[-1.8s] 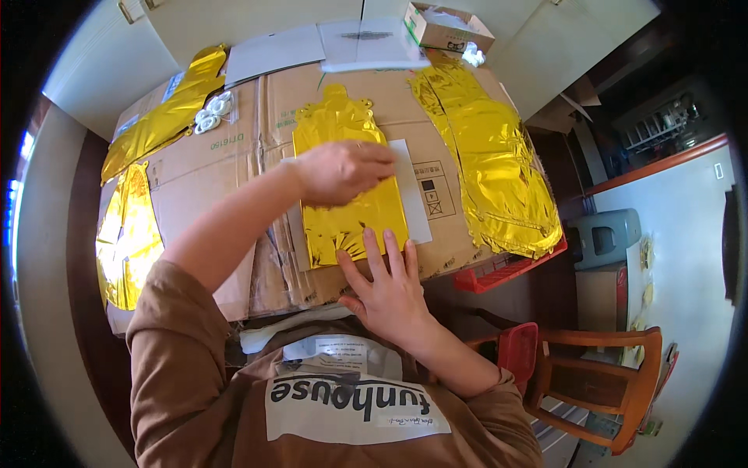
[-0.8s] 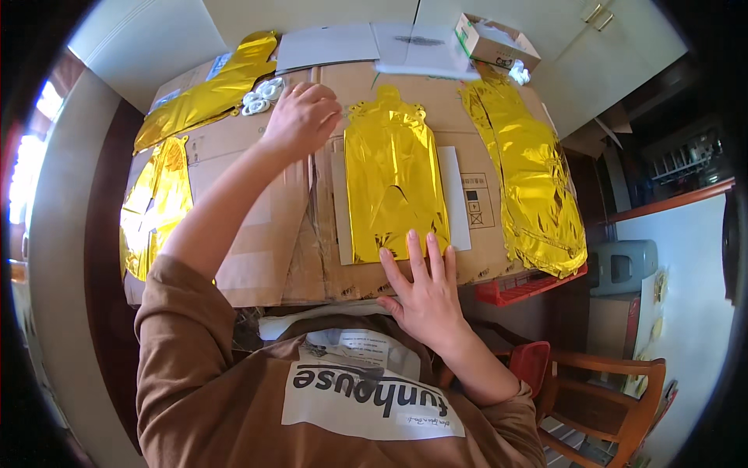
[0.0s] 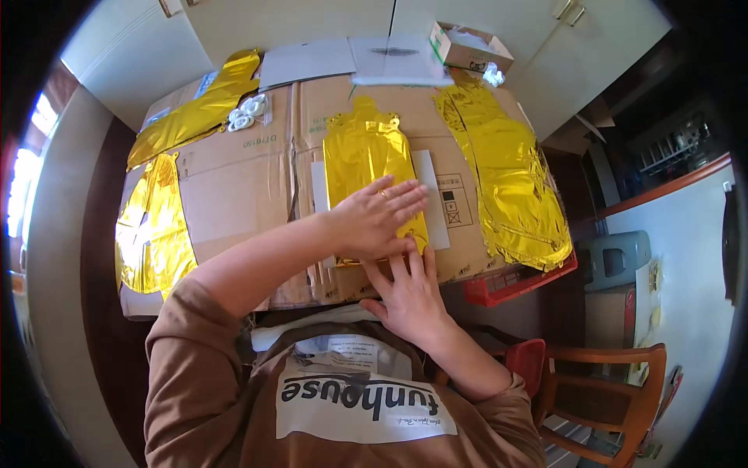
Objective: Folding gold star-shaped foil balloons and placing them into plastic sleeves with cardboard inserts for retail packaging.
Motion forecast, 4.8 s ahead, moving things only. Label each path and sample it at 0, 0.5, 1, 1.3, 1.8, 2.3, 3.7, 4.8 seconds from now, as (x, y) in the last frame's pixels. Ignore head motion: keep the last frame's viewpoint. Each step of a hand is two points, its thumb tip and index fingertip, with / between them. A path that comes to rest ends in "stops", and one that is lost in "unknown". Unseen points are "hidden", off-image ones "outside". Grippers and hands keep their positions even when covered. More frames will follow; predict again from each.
gold foil balloon: (372, 181) (372, 181) (372, 181) (372, 181) (372, 181) (372, 181) (372, 181) (361, 258)
white cardboard insert: (380, 205) (380, 205) (380, 205) (380, 205) (380, 205) (380, 194) (394, 234) (373, 310)
left hand: (408, 245)/(423, 195) (376, 118)/(373, 75) (377, 221)/(359, 165) (388, 228)/(361, 177) (397, 241)/(379, 182) (396, 248)/(379, 193) (393, 242)/(379, 192) (314, 253)/(301, 216)
right hand: (367, 304)/(365, 255) (365, 303)/(364, 253) (365, 299)/(363, 250) (370, 297)/(372, 252) (424, 168)/(434, 167) (425, 155)/(431, 160) (445, 187)/(450, 188) (427, 283)/(420, 249)

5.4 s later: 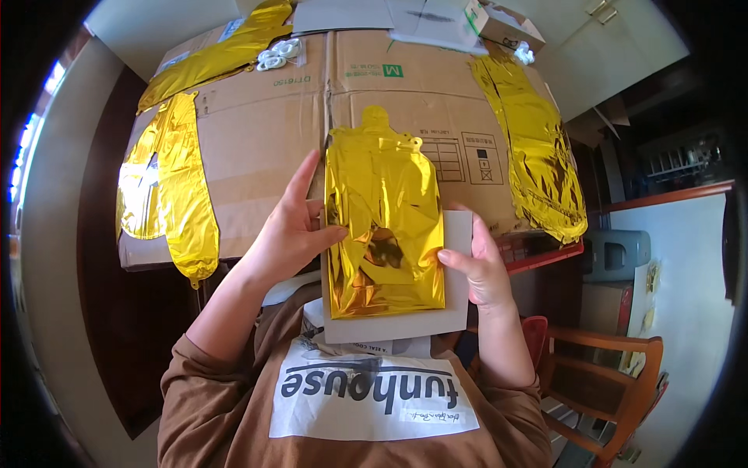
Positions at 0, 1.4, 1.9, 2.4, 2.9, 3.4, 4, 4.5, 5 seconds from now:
gold foil balloon: (383, 220) (394, 293) (373, 303) (373, 305) (374, 305) (372, 308) (378, 304) (430, 85) (387, 146)
white cardboard insert: (395, 275) (400, 323) (376, 326) (375, 325) (376, 322) (375, 326) (374, 325) (400, 207) (390, 196)
left hand: (342, 233)/(322, 157) (351, 274)/(354, 252) (337, 266)/(341, 257) (336, 283)/(335, 238) (335, 286)/(330, 232) (326, 277)/(315, 226) (329, 300)/(318, 263) (354, 106)/(348, 57) (354, 170)/(317, 125)
right hand: (444, 252)/(450, 204) (456, 302)/(466, 293) (435, 273)/(436, 271) (429, 271)/(429, 261) (429, 271)/(428, 260) (428, 275)/(434, 249) (426, 280)/(429, 265) (532, 77)/(522, 62) (378, 249)/(377, 210)

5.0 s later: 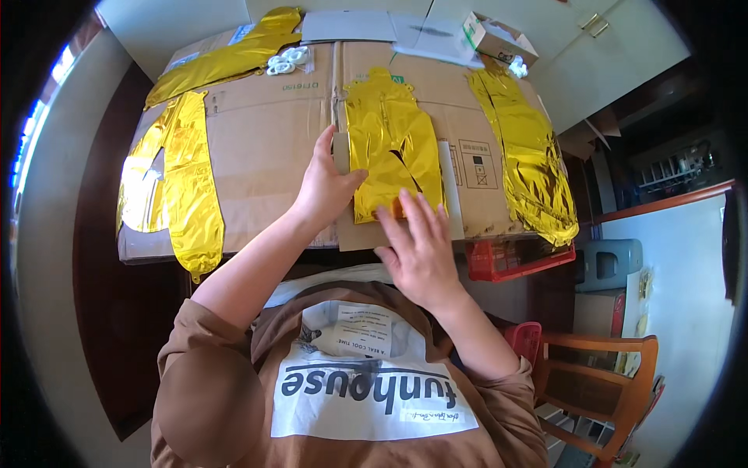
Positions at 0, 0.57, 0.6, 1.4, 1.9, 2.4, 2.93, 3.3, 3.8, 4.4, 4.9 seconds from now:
gold foil balloon: (393, 150) (401, 153) (400, 153) (395, 157) (408, 205) (380, 254) (369, 290) (371, 317) (372, 291) (406, 186) (407, 182)
white cardboard insert: (397, 193) (401, 193) (401, 193) (401, 194) (407, 248) (376, 296) (368, 315) (370, 327) (368, 302) (404, 198) (404, 196)
left hand: (360, 172)/(327, 128) (362, 167)/(335, 131) (362, 167)/(335, 131) (360, 155)/(360, 150) (358, 205)/(359, 197) (333, 247)/(330, 198) (321, 275)/(327, 244) (321, 292)/(324, 273) (326, 245)/(318, 242) (387, 170)/(382, 129) unknown
right hand: (382, 247)/(383, 209) (365, 259)/(363, 215) (364, 258)/(362, 214) (364, 268)/(356, 225) (449, 196)/(461, 153) (425, 258)/(428, 213) (424, 290)/(422, 264) (432, 304)/(434, 286) (422, 257)/(421, 246) (435, 157)/(440, 156) (454, 155)/(464, 155)

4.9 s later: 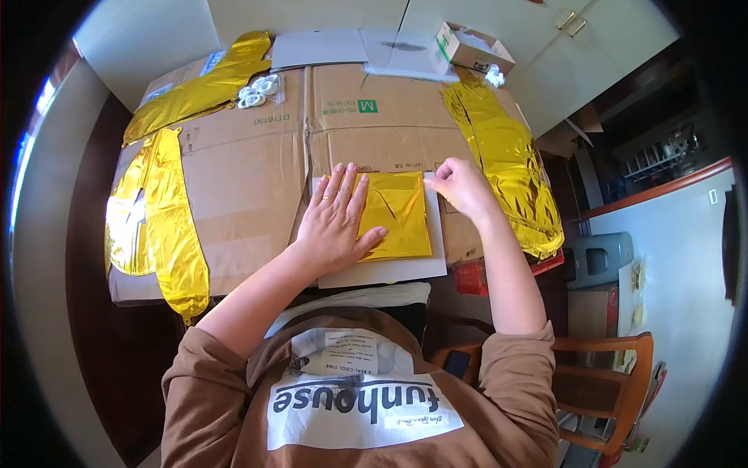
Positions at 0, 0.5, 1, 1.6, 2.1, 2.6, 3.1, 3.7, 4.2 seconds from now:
white cardboard insert: (381, 229) (381, 229) (381, 229) (381, 229) (381, 229) (411, 235) (524, 140) (382, 187) (383, 213)
right hand: (429, 178)/(440, 175) (387, 223)/(411, 174) (389, 218)/(412, 172) (389, 219)/(410, 173) (463, 221)/(467, 221) (460, 257)/(449, 263) (546, 202)/(546, 194) (438, 223)/(450, 226) (441, 201)/(449, 197)

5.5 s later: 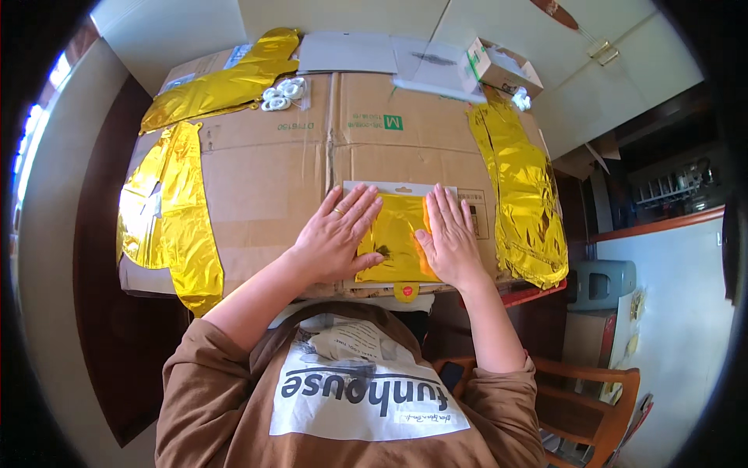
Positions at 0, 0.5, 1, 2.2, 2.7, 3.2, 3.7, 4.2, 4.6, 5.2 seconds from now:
gold foil balloon: (395, 239) (395, 239) (395, 239) (395, 239) (398, 232) (401, 221) (403, 218) (404, 217) stops
small white ribbon roll: hidden hidden (284, 103) (433, 237) (433, 234) (417, 269) hidden hidden hidden hidden
left hand: (381, 258)/(376, 199) (387, 253)/(378, 192) (350, 253)/(352, 215) (360, 282)/(380, 256) (355, 247)/(377, 237) (356, 219)/(370, 207) (356, 212)/(370, 199) stops
right hand: (419, 232)/(434, 193) (434, 225)/(446, 186) (284, 109)/(284, 103) (440, 242)/(444, 237) (440, 238)/(444, 234) (425, 271)/(427, 265) (416, 293)/(418, 267) (416, 283)/(413, 269) (417, 286)/(415, 274) (420, 241)/(424, 236)

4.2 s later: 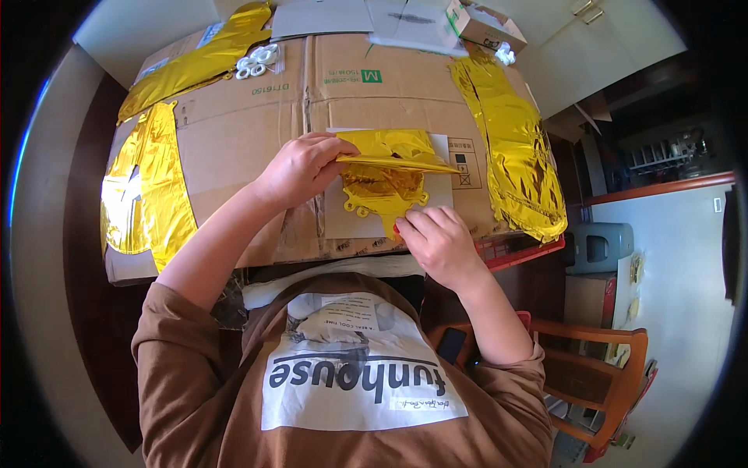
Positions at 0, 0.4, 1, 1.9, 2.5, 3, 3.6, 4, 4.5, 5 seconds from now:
gold foil balloon: (388, 170) (389, 170) (390, 164) (389, 161) (389, 158) (390, 152) stops
right hand: (407, 238)/(402, 223) (408, 242)/(405, 229) (407, 191)/(411, 186) (404, 183)/(408, 175) (399, 187)/(408, 181) (380, 199)/(378, 175) (380, 196)/(374, 173) stops

